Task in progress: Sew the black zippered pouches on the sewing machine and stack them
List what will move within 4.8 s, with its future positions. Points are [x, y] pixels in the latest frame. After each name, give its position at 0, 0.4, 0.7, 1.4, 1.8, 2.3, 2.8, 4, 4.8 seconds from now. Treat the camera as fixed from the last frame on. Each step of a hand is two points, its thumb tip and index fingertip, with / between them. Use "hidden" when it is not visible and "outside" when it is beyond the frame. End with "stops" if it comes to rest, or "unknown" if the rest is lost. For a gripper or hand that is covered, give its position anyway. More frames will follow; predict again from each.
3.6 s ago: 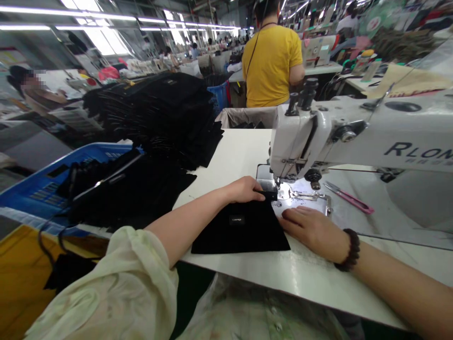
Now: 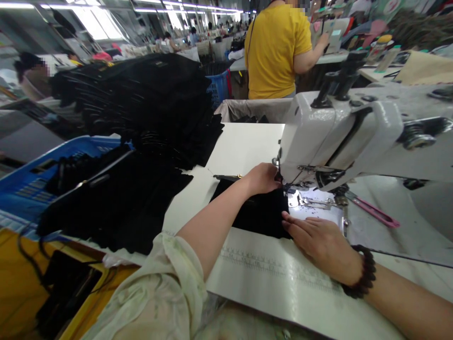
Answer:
black zippered pouch: [252, 207] [254, 209] [254, 209] [256, 203] [248, 196] [252, 200] [251, 197] [252, 198] [251, 189]
left hand: [281, 183]/[283, 183] [280, 187]/[285, 185] [280, 188]/[285, 185] [279, 178]/[279, 176] [285, 235]/[283, 211] unknown
right hand: [293, 229]/[283, 225] [293, 233]/[281, 228] [292, 234]/[281, 229] [292, 220]/[281, 215] [344, 249]/[339, 235] [293, 222]/[290, 213] [291, 232]/[288, 234] [300, 252]/[296, 247] [294, 238]/[289, 224]

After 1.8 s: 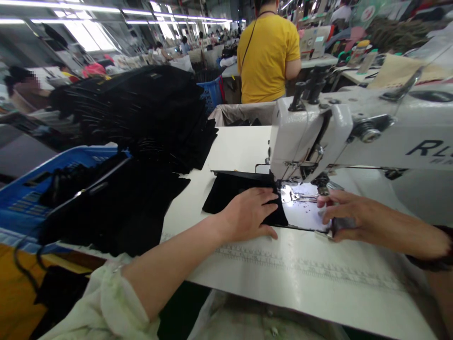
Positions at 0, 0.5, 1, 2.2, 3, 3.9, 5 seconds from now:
black zippered pouch: [243, 195] [247, 197] [246, 195] [247, 195] [246, 188] [245, 173] [258, 247]
right hand: [332, 236]/[328, 225] [286, 216]/[283, 208] [284, 224]/[282, 228] [293, 242]/[290, 239] [287, 230]/[283, 218] [284, 223]/[282, 210] [292, 237]/[284, 227]

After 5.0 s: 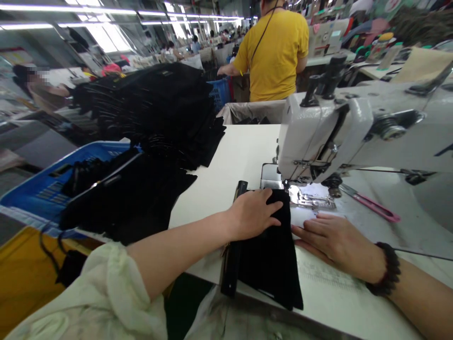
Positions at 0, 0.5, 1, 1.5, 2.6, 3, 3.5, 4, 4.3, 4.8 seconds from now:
black zippered pouch: [262, 246] [266, 247] [262, 234] [261, 237] [260, 238] [263, 236] [263, 211] [263, 191] [263, 182] [262, 169]
left hand: [282, 224]/[282, 203] [283, 225]/[282, 205] [269, 279]/[283, 271] [275, 295]/[283, 279] [279, 307]/[276, 295] [284, 307]/[282, 299] [278, 262]/[276, 259] [277, 228]/[277, 226] [275, 213]/[277, 212] [276, 196]/[276, 195]
right hand: [299, 239]/[290, 228] [296, 242]/[295, 239] [300, 317]/[290, 296] [301, 322]/[295, 317] [304, 322]/[294, 310] [315, 322]/[299, 316] [305, 270]/[290, 265] [295, 236]/[288, 231] [289, 225]/[285, 212] [289, 221]/[286, 208]

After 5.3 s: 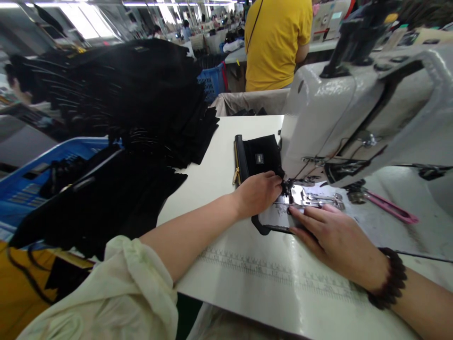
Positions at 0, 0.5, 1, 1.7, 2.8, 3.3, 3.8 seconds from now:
black zippered pouch: [258, 163] [244, 173] [245, 214] [246, 215] [248, 220] [247, 220] [248, 204]
left hand: [278, 193]/[276, 192] [274, 204]/[269, 203] [291, 256]/[294, 229] [291, 258]/[290, 214] [288, 264]/[294, 234] [289, 259]/[297, 243] [283, 238]/[293, 220]
right hand: [293, 226]/[290, 211] [296, 227]/[290, 213] [304, 247]/[290, 232] [304, 245]/[291, 229] [323, 259]/[308, 249] [315, 263]/[314, 267] [311, 238]/[304, 234]

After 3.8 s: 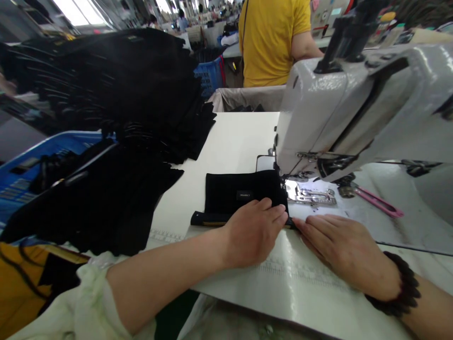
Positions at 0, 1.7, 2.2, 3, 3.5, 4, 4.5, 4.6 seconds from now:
black zippered pouch: [243, 199] [244, 183] [245, 180] [245, 171] stops
left hand: [277, 232]/[287, 215] [269, 210]/[281, 203] [269, 208]/[277, 204] [272, 197]/[276, 194] stops
right hand: [304, 231]/[297, 228] [309, 215]/[300, 203] [297, 212]/[290, 209] [299, 204]/[285, 192] stops

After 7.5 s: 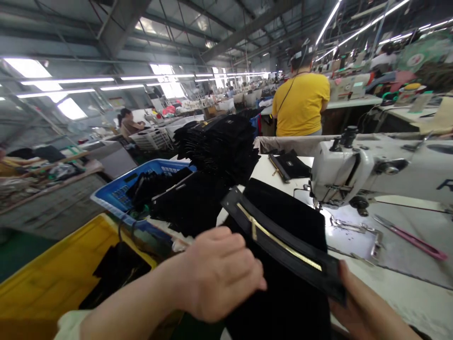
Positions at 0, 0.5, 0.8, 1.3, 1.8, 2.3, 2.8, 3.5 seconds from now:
black zippered pouch: [283, 247] [325, 268] [311, 256] [302, 263] [327, 269] [283, 252] [282, 238] [287, 237]
left hand: [262, 279]/[254, 270] [289, 267]/[298, 226] [291, 272]/[293, 238] [315, 240]/[313, 236] [320, 231]/[317, 238] [307, 222]/[304, 228] [305, 215]/[301, 220] [308, 218]/[306, 221]

